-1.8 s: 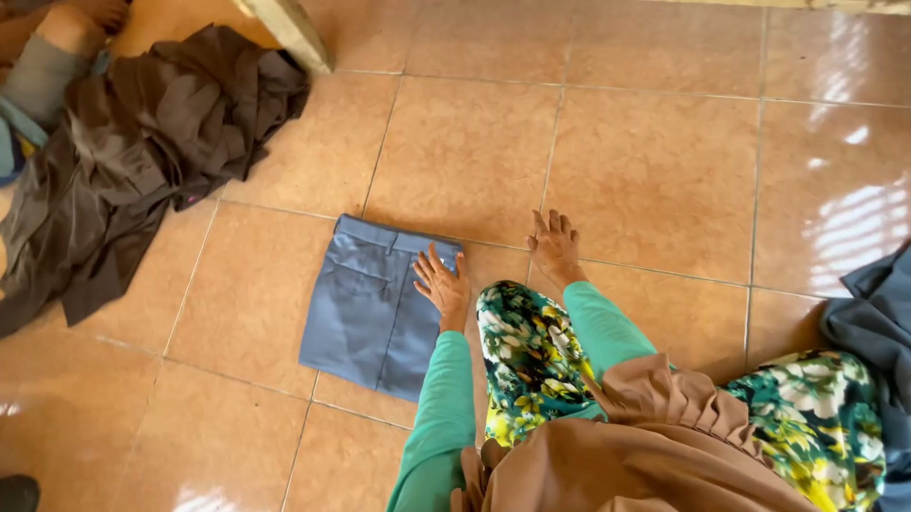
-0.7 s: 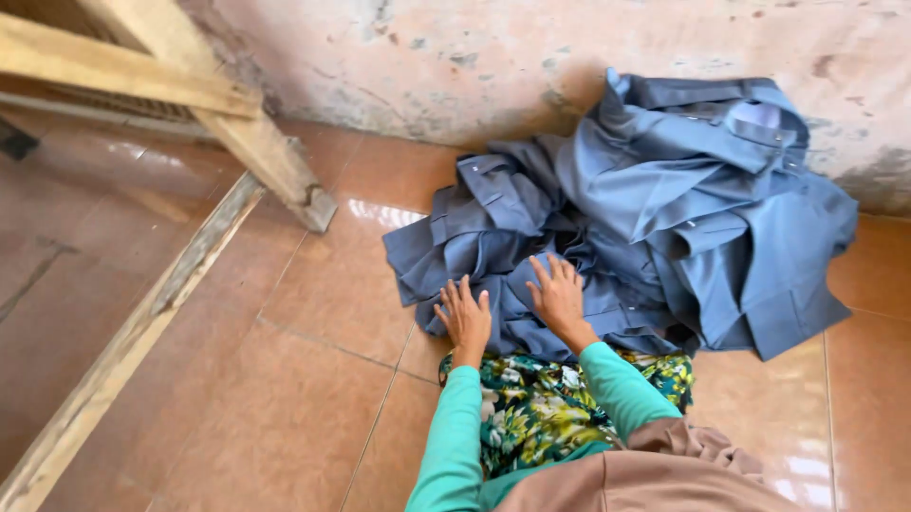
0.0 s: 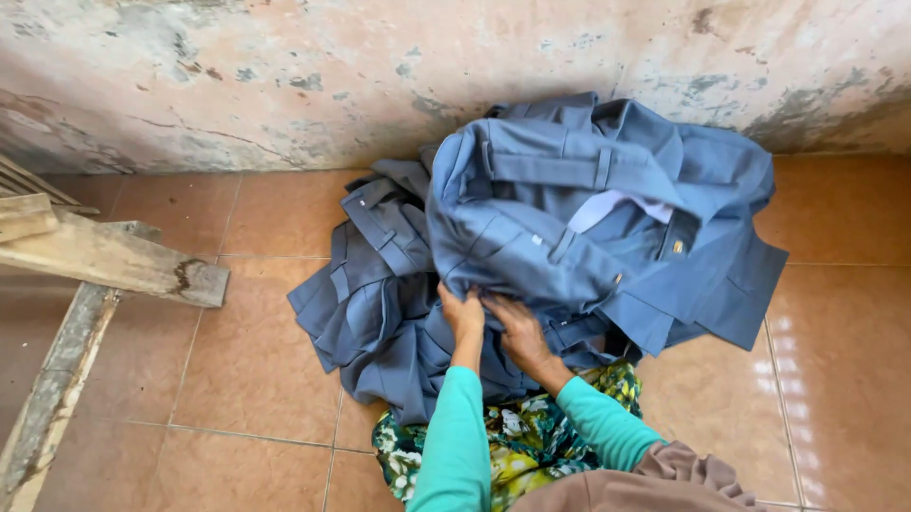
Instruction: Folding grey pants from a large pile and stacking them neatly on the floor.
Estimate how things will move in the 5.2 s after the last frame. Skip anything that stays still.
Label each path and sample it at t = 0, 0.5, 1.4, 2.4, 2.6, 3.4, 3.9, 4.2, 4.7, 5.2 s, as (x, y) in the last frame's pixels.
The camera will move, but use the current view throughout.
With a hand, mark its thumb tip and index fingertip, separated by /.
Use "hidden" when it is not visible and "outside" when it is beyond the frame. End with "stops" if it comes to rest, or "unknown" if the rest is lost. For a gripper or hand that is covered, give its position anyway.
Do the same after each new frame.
grey-blue pants: (562, 220) (494, 318) (445, 369) (414, 353) (386, 377) (406, 380) (419, 393) (416, 373) (376, 395) (328, 483)
left hand: (474, 285)/(445, 275) (372, 351)/(350, 336) (322, 456)/(353, 438) (282, 441)/(279, 445) (245, 469)/(233, 468) (252, 425)/(271, 418) (211, 348)/(226, 324) (192, 379)/(210, 369) outside outside
right hand: (508, 323)/(477, 299) (490, 344)/(479, 328) (403, 267)/(400, 253) (298, 318)/(297, 305) (289, 429)/(270, 424) (391, 406)/(382, 407) (379, 412)/(391, 371) (393, 401)/(400, 384) (362, 437)/(362, 436) outside

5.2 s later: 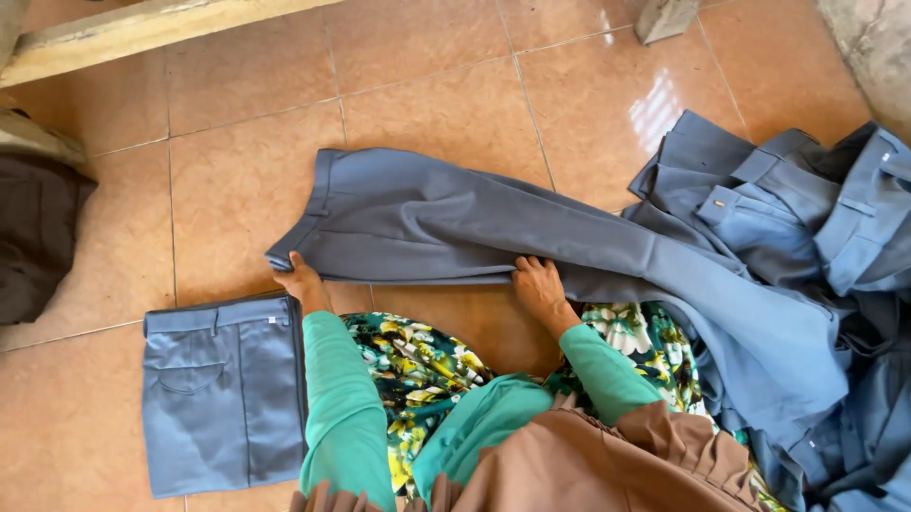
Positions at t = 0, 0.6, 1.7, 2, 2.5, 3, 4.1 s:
grey-blue pants: (569, 239) (573, 246) (410, 233) (404, 233) (417, 235) (405, 230) (426, 235)
left hand: (291, 247)/(274, 263) (437, 241)/(453, 252) (259, 255)/(267, 270) (362, 275)/(360, 294) (373, 281)/(367, 291) (378, 242)/(375, 231) (396, 288)/(399, 278)
right hand: (518, 280)/(519, 282) (529, 271)/(531, 275) (507, 290)/(494, 283) (556, 256)/(573, 241) (583, 266)/(597, 249) (568, 194)/(581, 185) (589, 251)/(612, 244)

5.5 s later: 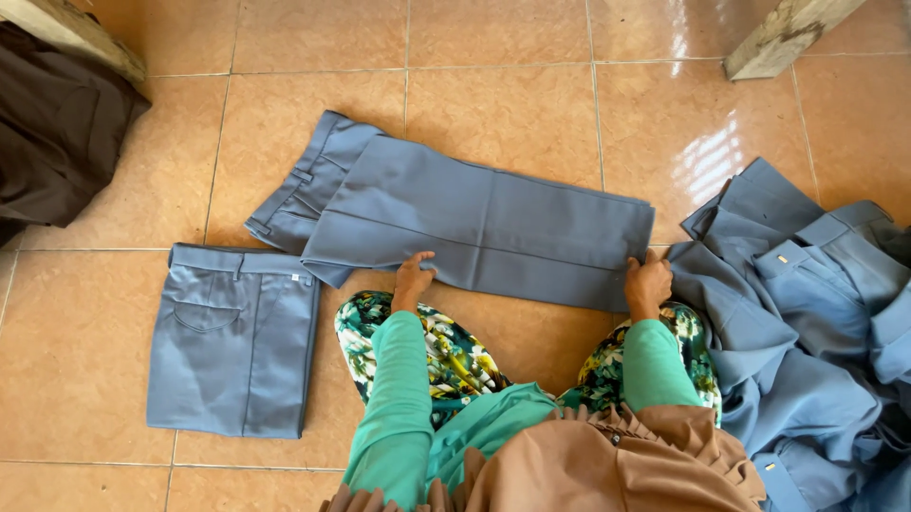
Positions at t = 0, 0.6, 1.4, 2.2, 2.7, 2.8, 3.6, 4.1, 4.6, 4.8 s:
grey-blue pants: (458, 220) (469, 218) (464, 222) (520, 234) (482, 229) (483, 228) (539, 236) (502, 242) (548, 235) (547, 237)
left hand: (435, 271)/(431, 256) (444, 275)/(435, 255) (455, 264)/(449, 250) (612, 282)/(612, 271) (477, 258)/(467, 255) (468, 260)/(461, 257) (538, 318)/(552, 286) (562, 321)/(548, 326) (466, 266)/(456, 252) (467, 260)/(458, 257)
right hand: (633, 260)/(648, 253) (650, 237)/(661, 233) (608, 253)/(639, 246) (657, 228)/(679, 192) (619, 267)/(639, 249) (625, 280)/(650, 262) (647, 213)/(668, 186) (529, 268)/(535, 240) (589, 284)/(578, 250) (578, 288)/(577, 254)

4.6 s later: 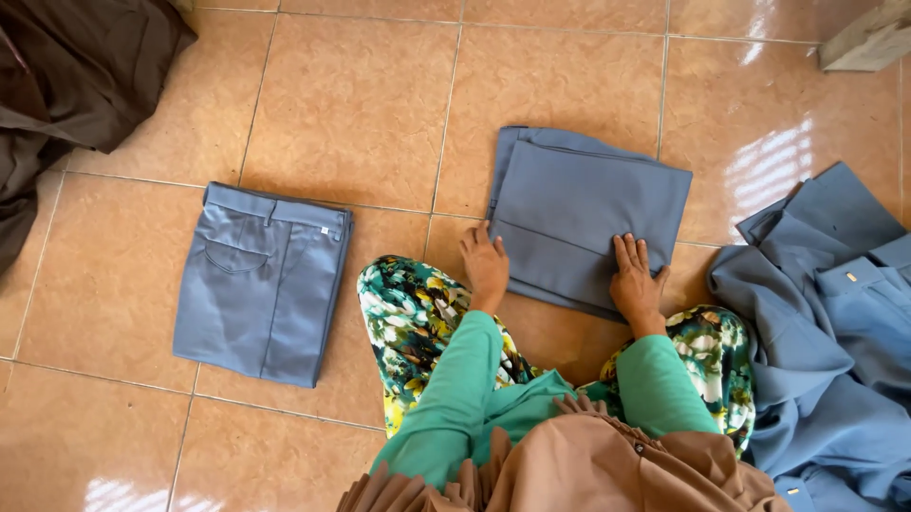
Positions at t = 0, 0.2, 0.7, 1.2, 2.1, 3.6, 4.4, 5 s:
grey-blue pants: (587, 218) (585, 219) (572, 218) (560, 212) (565, 209) (558, 244) (550, 211) (542, 224)
left hand: (496, 239)/(487, 224) (497, 234)/(489, 230) (507, 243)/(498, 207) (511, 239)/(504, 212) (513, 239)/(510, 212) (503, 255)/(486, 257) (580, 277)/(577, 302) (543, 281)/(525, 271)
right hand: (623, 274)/(616, 237) (609, 278)/(615, 242) (591, 270)/(607, 240) (594, 235)/(604, 212) (644, 172)/(668, 153) (565, 326)/(599, 276) (578, 290)/(581, 282) (602, 249)/(598, 250)

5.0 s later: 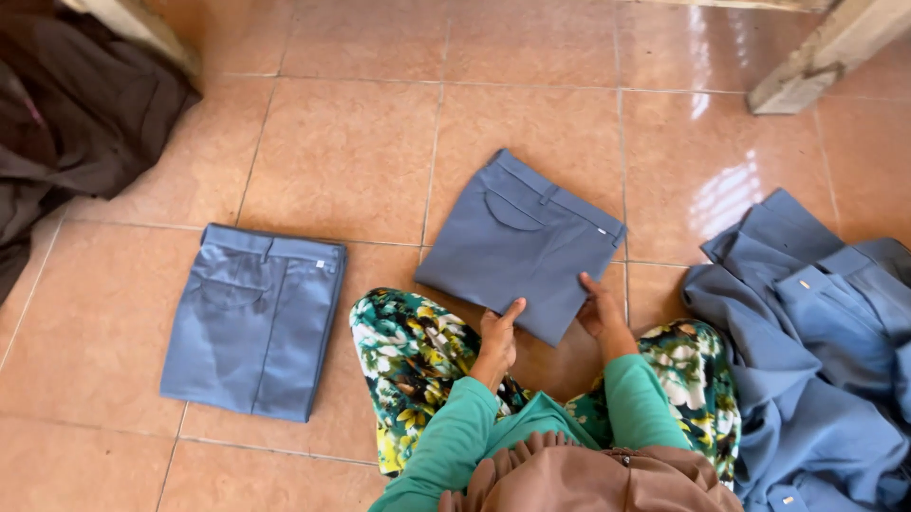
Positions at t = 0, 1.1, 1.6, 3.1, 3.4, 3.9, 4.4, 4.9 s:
grey-blue pants: (522, 245) (242, 328) (231, 322) (258, 313) stops
left hand: (527, 297)/(510, 291) (266, 409)/(248, 409) (250, 407)/(224, 411) (389, 238)/(349, 221) (459, 225)/(425, 200) (601, 264)/(583, 228) (866, 419)/(877, 370) outside
right hand: (578, 266)/(575, 270) (319, 267)/(333, 241) (319, 268)/(326, 244) (409, 245)/(411, 212) (480, 231)/(493, 200) (621, 269)/(646, 246) (870, 427)/outside outside

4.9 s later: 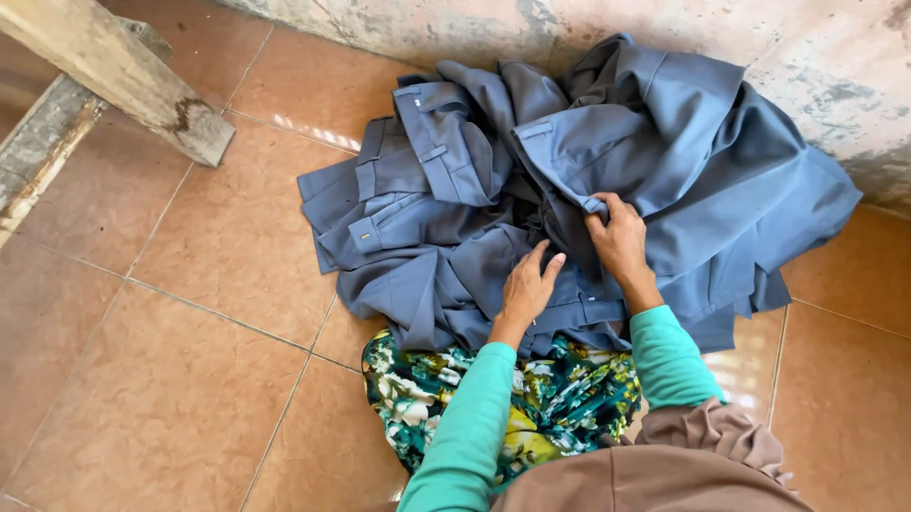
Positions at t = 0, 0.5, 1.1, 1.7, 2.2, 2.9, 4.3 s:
grey-blue pants: (690, 171) (639, 196) (592, 203) (549, 216) (523, 286) (461, 312) (324, 426)
left hand: (562, 257)/(549, 242) (484, 279)/(488, 271) (420, 250)/(420, 248) (373, 286)/(375, 282) (316, 365)/(329, 350) (236, 381)/(205, 393) (269, 506)/(300, 479)
right hand: (588, 211)/(593, 197) (499, 205)/(507, 202) (473, 271)/(460, 226) (475, 141)/(458, 138) (387, 396)/(383, 378) (383, 370)/(384, 370) outside

